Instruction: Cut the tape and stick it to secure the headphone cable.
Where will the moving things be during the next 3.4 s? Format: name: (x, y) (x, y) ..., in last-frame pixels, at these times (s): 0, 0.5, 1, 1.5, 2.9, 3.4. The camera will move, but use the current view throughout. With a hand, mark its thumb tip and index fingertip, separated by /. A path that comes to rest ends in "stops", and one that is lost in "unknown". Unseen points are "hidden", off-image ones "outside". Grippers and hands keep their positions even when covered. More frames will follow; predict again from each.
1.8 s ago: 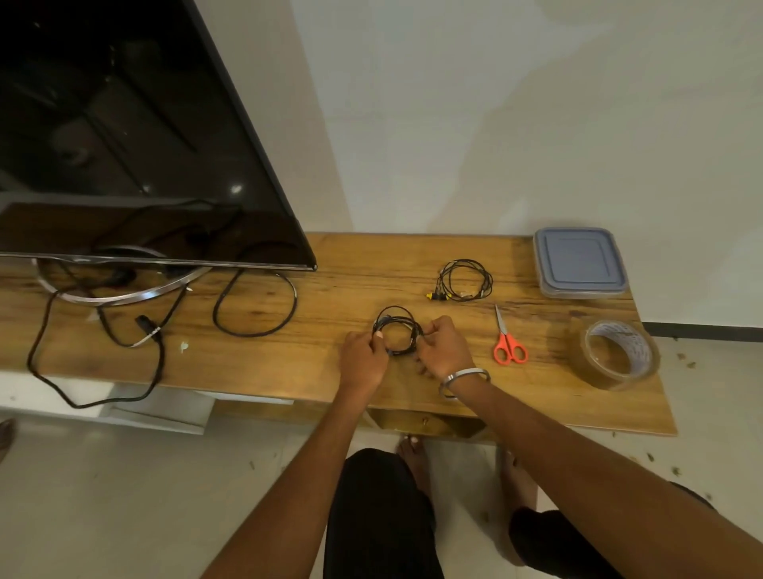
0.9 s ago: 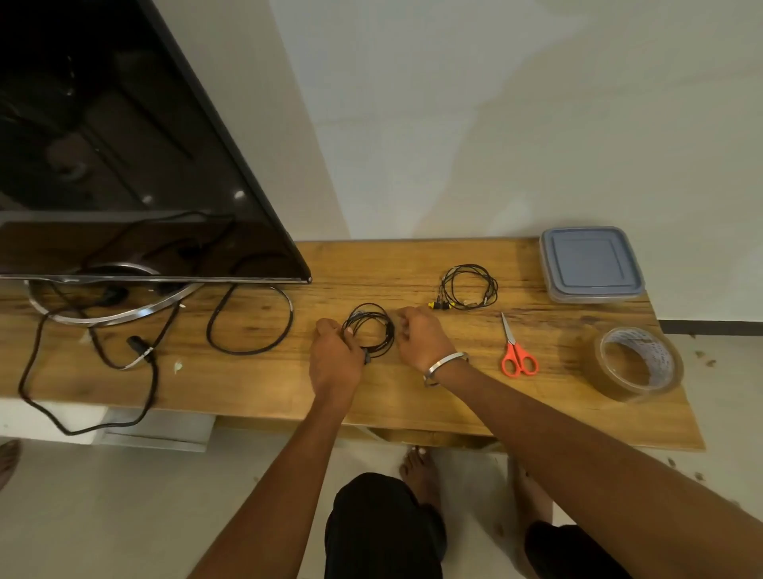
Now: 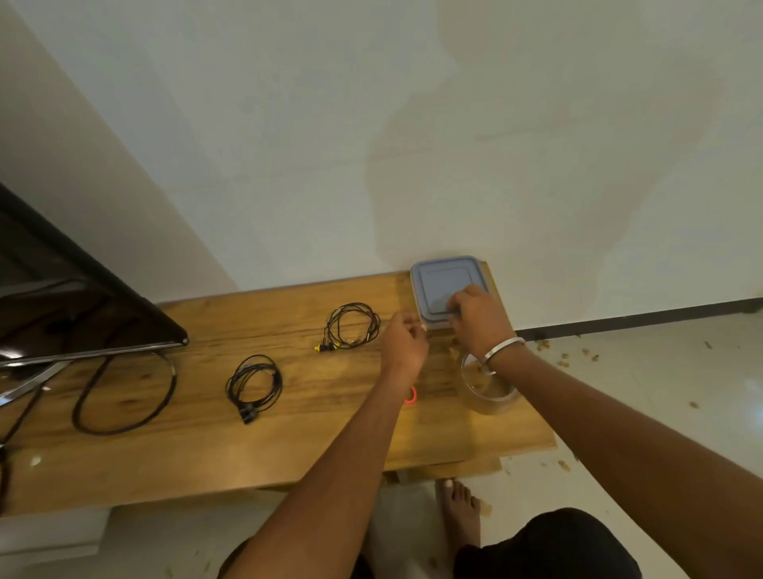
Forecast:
brown packing tape roll: (489, 381) (489, 381) (489, 381) (477, 380) (452, 420) (448, 416)
left hand: (417, 325)/(415, 316) (417, 331)/(417, 325) (443, 355)/(452, 344) (428, 378)/(433, 357) (459, 387)/(463, 375) (456, 384)/(459, 370)
right hand: (454, 314)/(451, 307) (432, 322)/(433, 310) (451, 344)/(463, 346) (454, 347)/(456, 335) (450, 364)/(447, 364) (450, 362)/(452, 363)

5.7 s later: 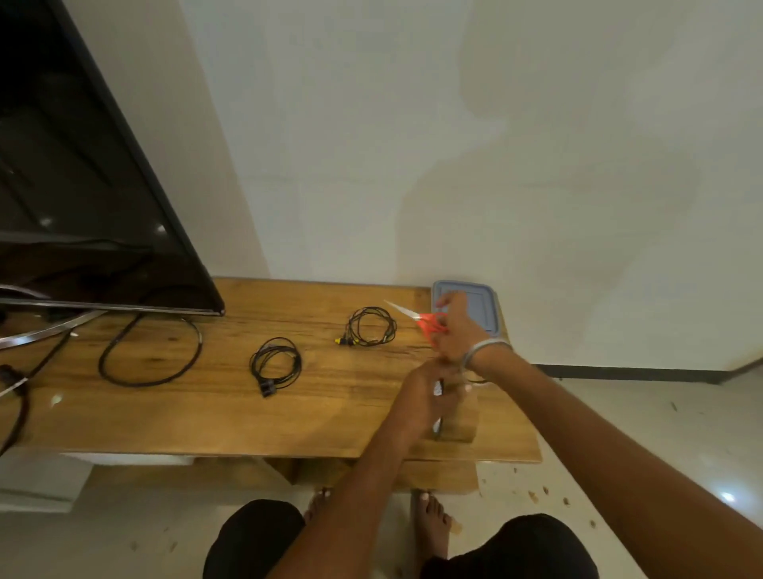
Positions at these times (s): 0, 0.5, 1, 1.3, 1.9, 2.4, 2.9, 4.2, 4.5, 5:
orange-handled scissors: (423, 320) (504, 388) (519, 396) (538, 415) (518, 394) (516, 389) (513, 386) (518, 387) (502, 391) (504, 385)
left hand: (471, 387)/(466, 383) (469, 386)/(473, 361) (471, 388)/(474, 362) (472, 390)/(477, 363) (473, 393)/(481, 368) (472, 393)/(479, 367) (471, 393)/(480, 366) (475, 392)/(474, 349) stops
right hand: (420, 326)/(430, 307) (508, 407)/(512, 393) (516, 411)/(523, 424) (523, 437)/(541, 431) (512, 411)/(529, 404) (510, 410)/(529, 400) (512, 398)/(528, 392) (512, 391)/(532, 405) (501, 396)/(517, 393) (506, 389)/(517, 392)

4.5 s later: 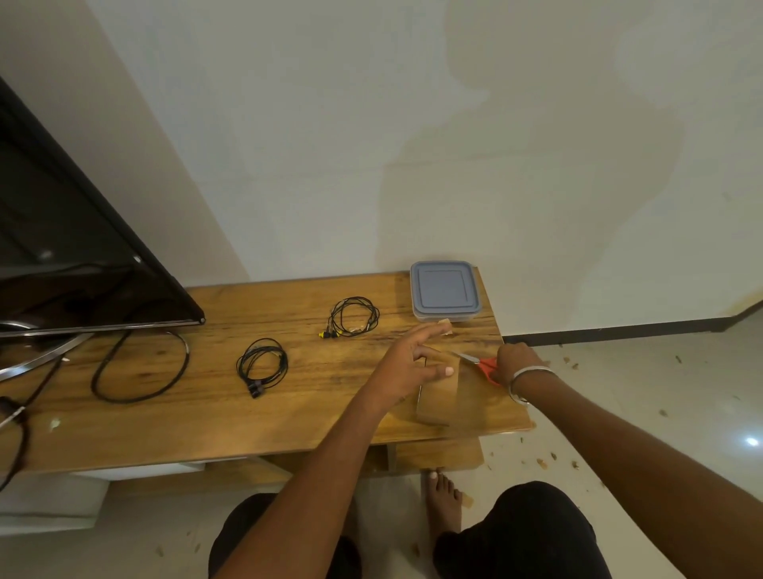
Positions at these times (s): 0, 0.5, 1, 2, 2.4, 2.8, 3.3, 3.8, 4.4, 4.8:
brown packing tape roll: (438, 392) (438, 387) (437, 382) (450, 390) stops
small strip of brown tape: (444, 326) (441, 321) (436, 318) (413, 328) (394, 336) (398, 334) (374, 346) (356, 361) (356, 383) (351, 387)
left hand: (454, 370)/(452, 324) (452, 364)/(449, 323) (447, 350)/(443, 316) (424, 365)/(418, 326) (405, 370)/(397, 332) (404, 367)/(385, 323) (376, 381)/(365, 327) (337, 391)/(335, 341) (280, 373)/(268, 364) (277, 369)/(275, 360)
right hand: (488, 369)/(505, 364) (492, 362)/(504, 363) (451, 363)/(436, 350) (450, 359)/(456, 355) (453, 360)/(464, 356) (411, 334)/(412, 327) (380, 344)/(383, 344) (368, 357)/(368, 357) (366, 378)/(366, 379) (362, 381)/(362, 382)

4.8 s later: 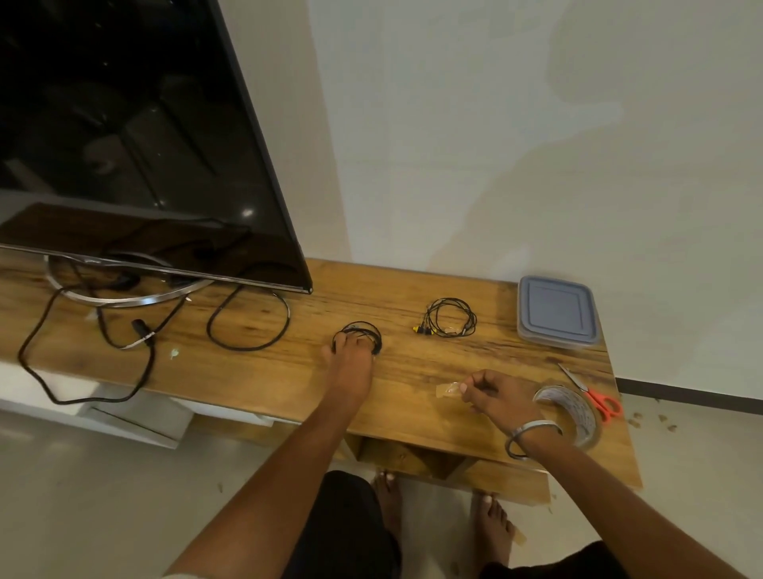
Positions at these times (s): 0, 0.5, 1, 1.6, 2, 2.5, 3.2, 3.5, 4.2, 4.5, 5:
coiled black headphone cable: (359, 339) (360, 340) (360, 343) (361, 338) (369, 344) (405, 367) (426, 375) (427, 364) (427, 371) (438, 378) (444, 379)
small strip of brown tape: (448, 390) (448, 392) (450, 392) (453, 394) (449, 389) (442, 370) (452, 365) (465, 334) (475, 333) (470, 332) (485, 333)
left hand: (370, 353)/(368, 343) (367, 359)/(366, 343) (371, 354)/(368, 345) (380, 345)/(371, 336) (379, 344)/(378, 340) (405, 344)/(402, 365) (404, 343)/(409, 361) (417, 337)/(419, 354) (410, 343)/(423, 355) (441, 372)/(458, 342) (428, 355)/(444, 355)
right hand: (461, 387)/(461, 388) (460, 389)/(460, 389) (463, 389)/(464, 391) (465, 390)/(466, 392) (462, 383)/(464, 387) (447, 367)/(455, 367) (457, 359)/(463, 355) (442, 366)/(475, 327) (457, 357)/(485, 333) (455, 354)/(479, 333) (462, 359)/(498, 328)

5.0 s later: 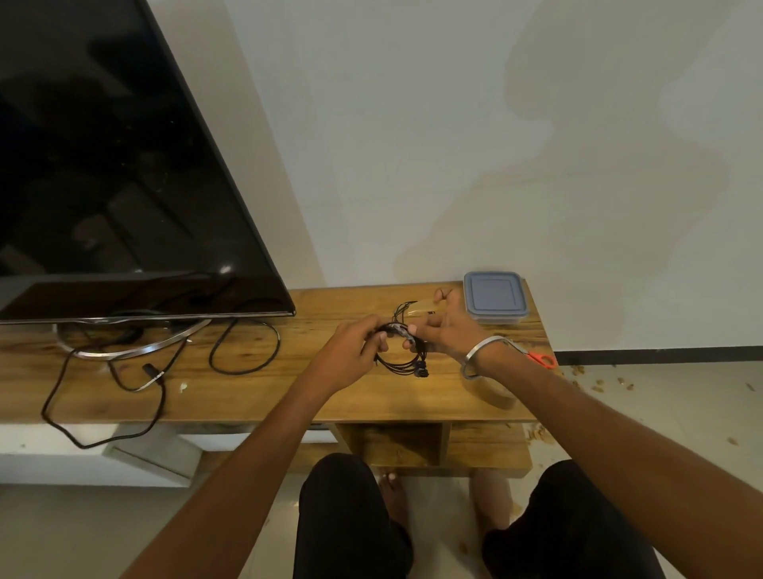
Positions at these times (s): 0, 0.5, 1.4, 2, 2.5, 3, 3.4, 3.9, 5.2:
small strip of brown tape: (422, 309) (415, 322) (404, 336) stops
left hand: (385, 333)/(396, 332) (389, 342)/(396, 323) (382, 327)/(393, 322) (381, 326)/(392, 317) (379, 324)/(388, 315) (379, 324)/(390, 315) (379, 325)/(389, 314) (379, 325)/(389, 316) (387, 329)/(398, 323)
right hand: (409, 331)/(431, 304) (408, 345)/(427, 311) (409, 329)/(413, 331) (410, 332)/(413, 332) (409, 334)/(413, 331) (408, 335)/(410, 322) (406, 337)/(409, 322) (406, 331)/(412, 313) (408, 339)/(405, 347)

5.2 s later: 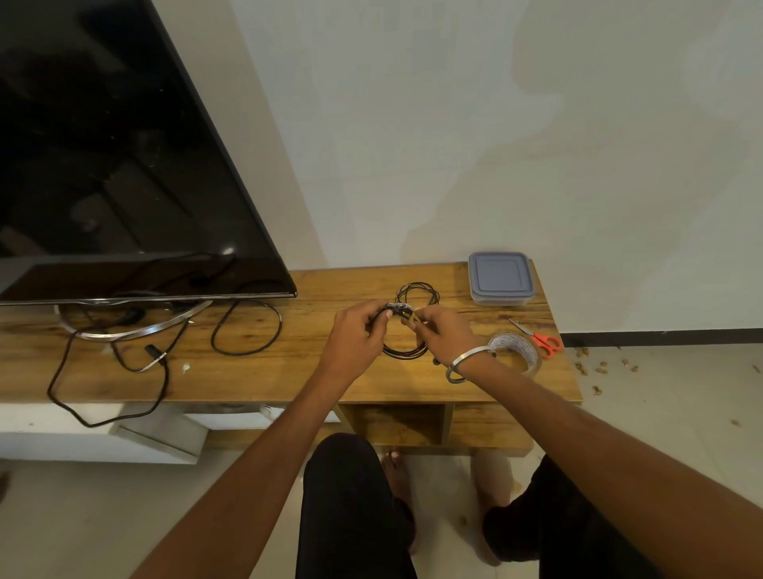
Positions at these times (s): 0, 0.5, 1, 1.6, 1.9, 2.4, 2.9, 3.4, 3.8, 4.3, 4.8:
coiled black headphone cable: (404, 333) (405, 335) (406, 334) (398, 338) (393, 342) (376, 337) (375, 340) stops
small strip of brown tape: (408, 316) (408, 317) (411, 317) (397, 318) (390, 323) (375, 322) (375, 328) (380, 330) stops
left hand: (390, 310)/(401, 304) (387, 313)/(398, 306) (386, 312)/(396, 306) (381, 320)/(391, 315) (377, 327)/(385, 324) (363, 326)/(366, 321) (360, 332)/(364, 327) (394, 334)/(405, 327) (441, 352)/(456, 345) (460, 363)/(469, 356) (491, 371)/(490, 360)
right hand: (411, 320)/(408, 328) (412, 325)/(404, 331) (412, 327)/(405, 305) (408, 321)/(400, 316) (401, 326)/(393, 325) (393, 328)/(385, 324) (399, 329)/(391, 328) (483, 310)/(479, 311) (481, 329)/(498, 332) (495, 344)/(492, 341) (496, 350)/(493, 341)

